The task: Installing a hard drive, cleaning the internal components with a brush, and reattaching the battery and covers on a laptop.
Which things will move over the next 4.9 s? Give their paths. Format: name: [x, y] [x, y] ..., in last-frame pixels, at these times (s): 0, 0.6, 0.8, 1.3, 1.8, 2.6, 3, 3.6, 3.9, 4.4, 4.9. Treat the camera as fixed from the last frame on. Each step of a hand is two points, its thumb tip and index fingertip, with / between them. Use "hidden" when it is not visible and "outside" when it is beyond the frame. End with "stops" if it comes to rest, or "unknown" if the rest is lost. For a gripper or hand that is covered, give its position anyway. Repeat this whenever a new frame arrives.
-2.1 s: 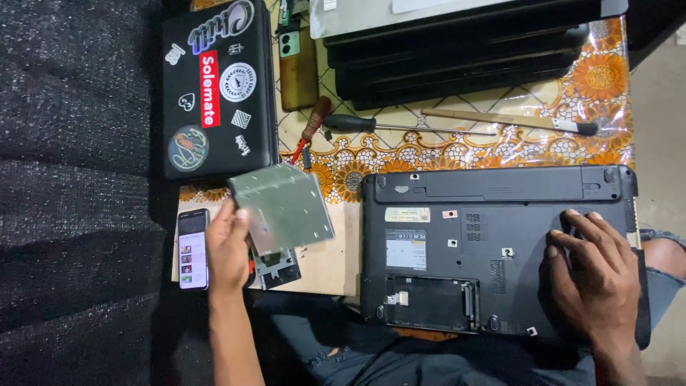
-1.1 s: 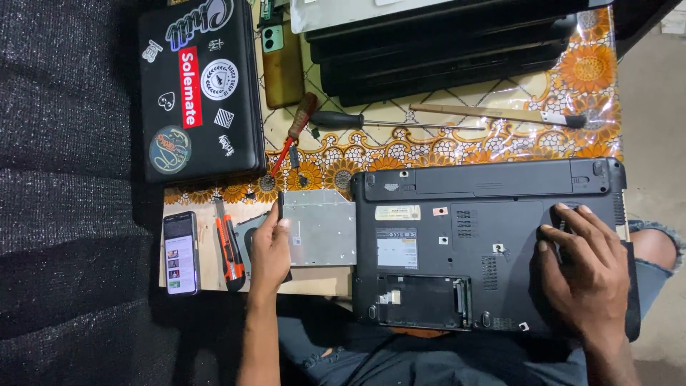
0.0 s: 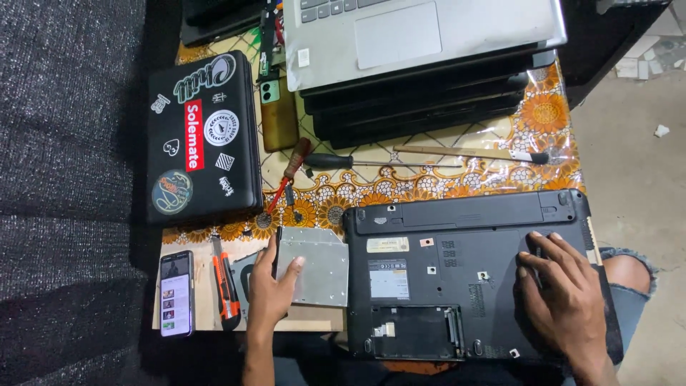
silver optical disc drive: [313, 266] [322, 263] [324, 264] [322, 265] [332, 268] [340, 252] hidden hidden hidden hidden hidden
left hand: [299, 259]/[270, 234] [310, 255]/[284, 231] [311, 256]/[284, 232] [302, 255]/[280, 234] [316, 266]/[291, 241] [345, 264]/[319, 242] [379, 265]/[340, 242] [380, 267]/[342, 242] [365, 280]/[341, 252] [367, 286]/[345, 263] [267, 305]/[255, 278]

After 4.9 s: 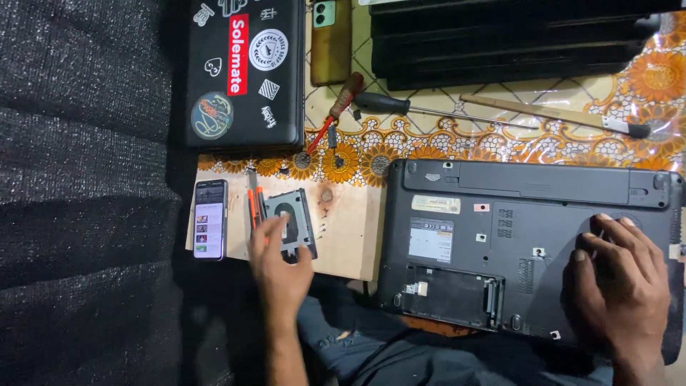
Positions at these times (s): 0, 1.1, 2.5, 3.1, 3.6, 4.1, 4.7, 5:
hard drive in metal caddy: [289, 221] [310, 225] [457, 293] [470, 297] stops
left hand: [298, 245]/[289, 217] [326, 269]/[323, 195] [451, 324]/[478, 282] [445, 326]/[485, 287] [444, 325]/[484, 293] [443, 322]/[481, 290] [467, 333]/[480, 287] [472, 324]/[487, 282]

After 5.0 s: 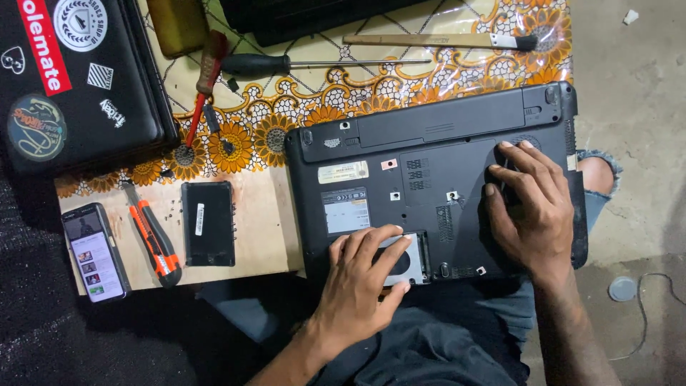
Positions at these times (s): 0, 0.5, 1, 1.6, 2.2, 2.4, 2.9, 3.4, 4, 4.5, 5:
hard drive in metal caddy: [396, 262] [398, 262] [393, 260] [378, 258] [379, 258] [378, 259] [375, 261] [373, 263] [377, 261] stops
left hand: [404, 286]/[409, 241] [418, 288]/[412, 230] [414, 287]/[408, 243] [422, 310]/[396, 266] [431, 319]/[414, 273] [382, 294]/[372, 273] [359, 304]/[353, 287] [367, 312]/[352, 288] [373, 320]/[357, 285] [356, 304]/[347, 283] [362, 285]/[345, 265]
right hand: [490, 186]/[494, 169] [491, 185]/[494, 169] [492, 184]/[494, 171] [491, 183]/[493, 169] [489, 183]/[492, 169] [489, 186]/[491, 168] [402, 272]/[407, 262] [386, 325]/[392, 324] [373, 309]/[397, 314] [469, 205]/[478, 201] [522, 180]/[534, 159]

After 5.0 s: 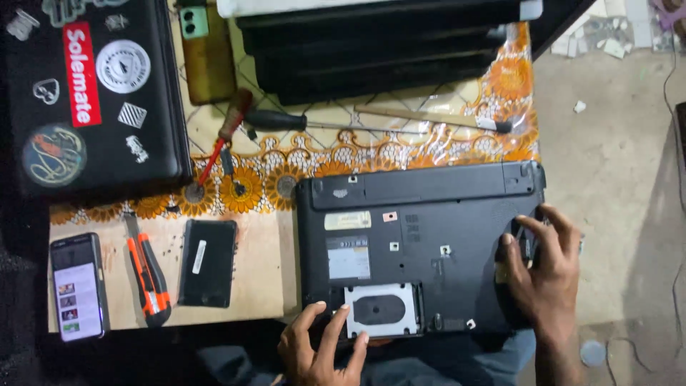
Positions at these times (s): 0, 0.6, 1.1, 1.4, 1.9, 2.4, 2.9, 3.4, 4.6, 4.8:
black plastic drive bay cover: [208, 263] [208, 263] [208, 263] [208, 263] [208, 263] [208, 263] [208, 263] [208, 263] [204, 265] [189, 266]
left hand: [362, 332]/[347, 310] [385, 334]/[370, 300] [382, 336]/[373, 261] [383, 334]/[370, 256] [384, 334]/[370, 260] [379, 336]/[363, 265] [382, 332]/[376, 267] [242, 295]/[205, 270] [225, 295]/[164, 270] [212, 302]/[146, 281]

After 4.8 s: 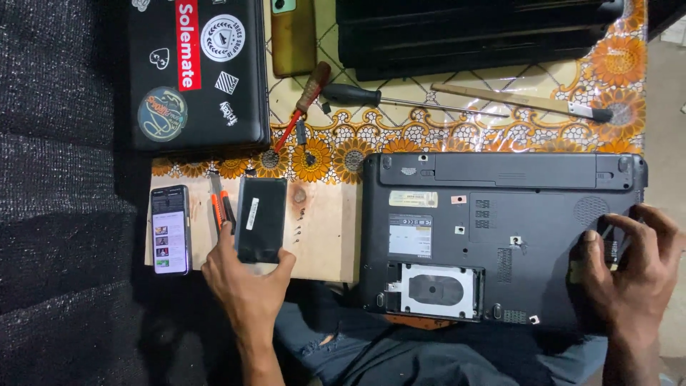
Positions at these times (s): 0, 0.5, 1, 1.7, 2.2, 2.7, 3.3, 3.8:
black plastic drive bay cover: [262, 220] [426, 292] [430, 312] [452, 285] [428, 287] [427, 289] [431, 287] [433, 288]
left hand: [279, 253]/[228, 226] [395, 335]/[422, 289] [380, 288]/[424, 338] [372, 308]/[374, 295] [398, 319]/[381, 279] stops
right hand: [596, 234]/[613, 218] [513, 289]/[542, 264] [465, 339]/[455, 287] [478, 326]/[487, 276] [450, 328]/[459, 281] [446, 324]/[458, 283] [452, 325]/[464, 301] [468, 323]/[477, 310]

